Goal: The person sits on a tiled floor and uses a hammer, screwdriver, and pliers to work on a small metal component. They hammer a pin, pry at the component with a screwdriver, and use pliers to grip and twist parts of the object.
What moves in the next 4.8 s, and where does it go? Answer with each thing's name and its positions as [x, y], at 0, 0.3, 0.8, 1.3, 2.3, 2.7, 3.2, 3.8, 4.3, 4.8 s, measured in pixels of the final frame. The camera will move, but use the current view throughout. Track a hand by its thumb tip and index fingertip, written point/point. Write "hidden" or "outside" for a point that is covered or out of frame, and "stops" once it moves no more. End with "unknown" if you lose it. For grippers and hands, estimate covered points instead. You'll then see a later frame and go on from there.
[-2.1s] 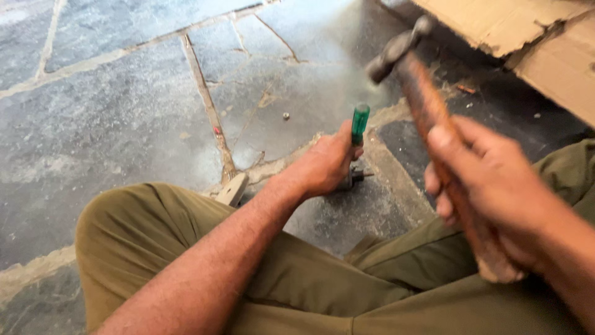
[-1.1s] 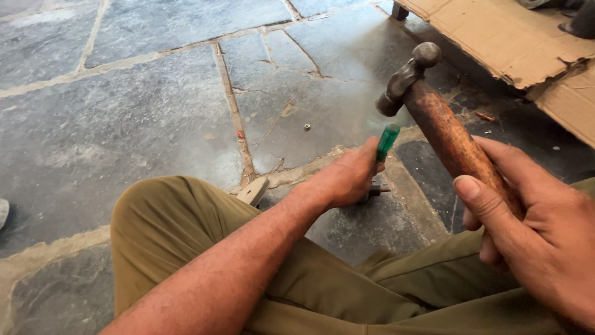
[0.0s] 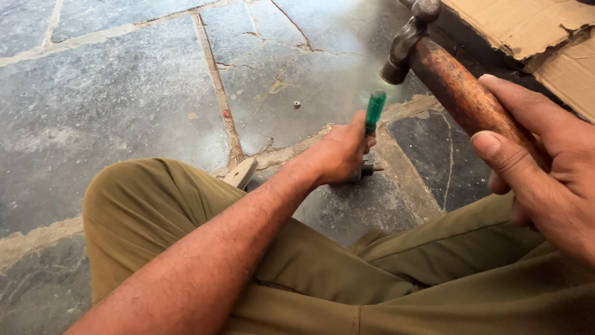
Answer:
ball-peen hammer with wooden handle: [462, 98] [468, 101] [466, 107] [464, 108] [459, 108] [464, 92] [469, 75] [428, 158] stops
green-handled screwdriver: [370, 128] [364, 121] [377, 124] [374, 127] [378, 127] [377, 127] [371, 121] [387, 110] [470, 92] [443, 108]
cylindrical metal solenoid with studs: [358, 173] [358, 173] [358, 173] [358, 173] [358, 173] [358, 173] [358, 173] [358, 173] [354, 170] [353, 134]
left hand: [372, 140]/[363, 133] [366, 134]/[362, 130] [373, 139]/[370, 128] [372, 140]/[366, 132] [372, 140]/[368, 131] [372, 140]/[367, 132] [365, 134]/[363, 131] [374, 133]/[369, 124] [351, 191]/[337, 169] [367, 155]/[349, 125]
right hand: [490, 144]/[490, 87] [491, 148]/[491, 92] [476, 147]/[485, 97] [488, 134]/[496, 76] [473, 141]/[477, 87] [479, 129]/[482, 76] [462, 101]/[471, 69] [398, 94]/[386, 110] [469, 70]/[456, 75] [429, 84]/[410, 84]

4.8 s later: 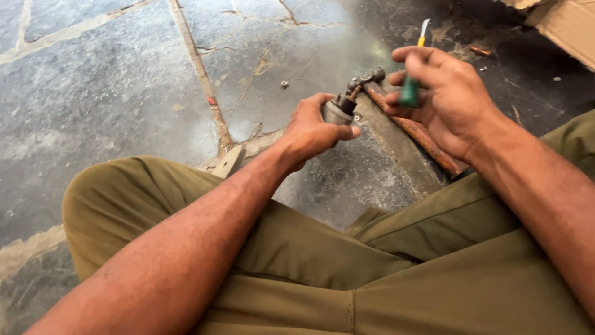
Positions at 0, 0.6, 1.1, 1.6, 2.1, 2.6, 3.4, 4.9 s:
ball-peen hammer with wooden handle: [409, 126] [409, 126] [409, 126] [409, 126] [409, 126] [391, 125] [385, 143] [385, 143]
green-handled screwdriver: [416, 67] [398, 103] [393, 101] [377, 126] [300, 196] stops
cylindrical metal solenoid with studs: [338, 112] [350, 137] [354, 140] [338, 106] [315, 90] [334, 109] [335, 118] [333, 130]
left hand: [357, 133]/[338, 104] [361, 161]/[349, 116] [357, 167]/[355, 104] [357, 98]/[349, 98] [337, 64]/[334, 81] [356, 101]/[346, 105] [358, 120]/[347, 121] [358, 139]/[350, 133]
right hand: [415, 51]/[395, 54] [384, 97]/[384, 100] [385, 96]/[383, 96] [379, 137]/[378, 124] [396, 149]/[419, 118] [392, 164]/[401, 128] [479, 47]/[506, 11] [470, 4]/[454, 18]

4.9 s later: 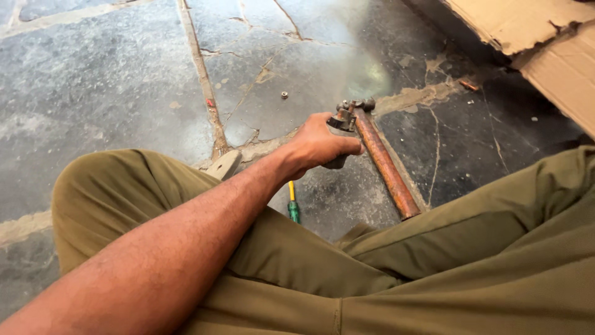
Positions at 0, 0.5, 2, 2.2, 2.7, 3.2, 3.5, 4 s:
cylindrical metal solenoid with studs: [338, 138] [320, 133] stops
red-handled pliers: hidden [450, 65] [409, 104] [395, 126] [395, 129] [397, 131] [410, 106] [407, 113]
left hand: [359, 148]/[351, 142] [343, 137]/[331, 135] [340, 133]/[327, 136] stops
right hand: [472, 31]/[455, 42] [456, 42]/[416, 55] [416, 91]/[421, 90] [390, 108]/[393, 107] [391, 108]/[391, 104] [387, 112]/[388, 104] [413, 92]/[410, 87] [409, 92]/[404, 94]

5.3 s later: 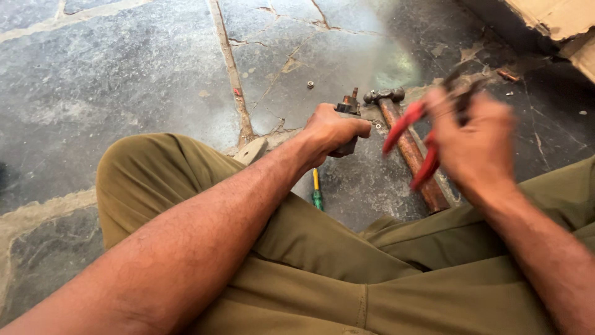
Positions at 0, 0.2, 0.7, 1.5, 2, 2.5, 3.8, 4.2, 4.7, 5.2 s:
cylindrical metal solenoid with studs: [345, 127] [344, 126] [346, 122] [347, 111] [347, 104] [349, 97] [355, 79] [355, 79] [356, 87] [345, 69]
red-handled pliers: [432, 121] [426, 128] [448, 129] [432, 108] [422, 109] [422, 104] [431, 96] [430, 101] [432, 105] [422, 98]
left hand: [367, 130]/[353, 132] [366, 130]/[354, 131] [368, 125]/[357, 124] [369, 116]/[360, 110] [369, 114]/[360, 98] [373, 113]/[365, 93] [374, 96]/[362, 71] [374, 100]/[366, 78] [371, 116]/[373, 92] [366, 88]/[354, 59]
right hand: [433, 95]/[430, 116] [407, 129]/[425, 114] [449, 106]/[436, 123] [426, 129]/[445, 94] [442, 141]/[428, 119] [459, 133]/[436, 108] [464, 122]/[446, 103] [452, 127]/[441, 113] [457, 133]/[444, 119] [452, 129]/[437, 101]

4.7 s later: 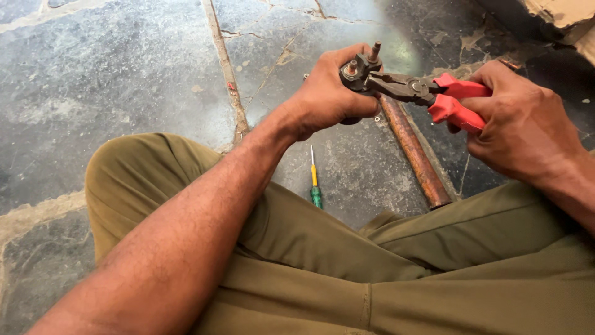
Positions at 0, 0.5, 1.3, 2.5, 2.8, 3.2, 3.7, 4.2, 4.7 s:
cylindrical metal solenoid with studs: [358, 76] [346, 57] [354, 66] [352, 63] [352, 62] [351, 64] [346, 55] [349, 58] [354, 66]
red-handled pliers: [439, 95] [428, 88] [432, 88] [428, 89] [428, 88] [427, 90] [427, 82] [426, 86] [429, 92]
left hand: [374, 107]/[376, 81] [368, 77]/[356, 46] [374, 89]/[366, 64] [371, 85]/[363, 56] [377, 79]/[359, 50] [370, 83]/[357, 55] [361, 69]/[348, 40] [364, 74]/[353, 41] [364, 82]/[356, 51]
right hand: [464, 125]/[451, 109] [459, 120]/[444, 90] [455, 116]/[451, 102] [452, 120]/[435, 95] [453, 122]/[445, 93] [449, 117]/[443, 91] [460, 124]/[445, 91] [460, 125]/[448, 96] [452, 119]/[439, 98]

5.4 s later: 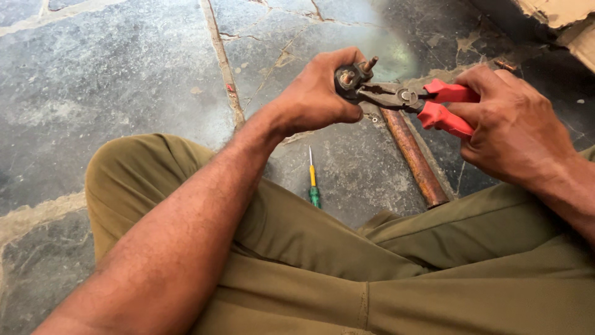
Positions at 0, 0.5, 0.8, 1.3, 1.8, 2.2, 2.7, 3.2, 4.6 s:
cylindrical metal solenoid with studs: [351, 81] [347, 71] [346, 63] [345, 60] [342, 61] [343, 59] [344, 60] [342, 59] [345, 63]
red-handled pliers: [426, 101] [421, 94] [421, 89] [418, 87] [419, 88] [420, 84] [418, 85] stops
left hand: [357, 112]/[361, 85] [363, 100]/[359, 67] [366, 82]/[351, 49] [360, 73]/[348, 44] [358, 76]/[347, 46] [356, 79]/[345, 47] [351, 71]/[345, 46] [352, 74]/[342, 43] [355, 78]/[346, 51]
right hand: [451, 128]/[439, 113] [449, 125]/[428, 104] [444, 121]/[435, 92] [451, 125]/[437, 96] [440, 115]/[435, 94] [454, 118]/[440, 85] [452, 120]/[438, 88] [450, 125]/[439, 92] [450, 122]/[428, 105]

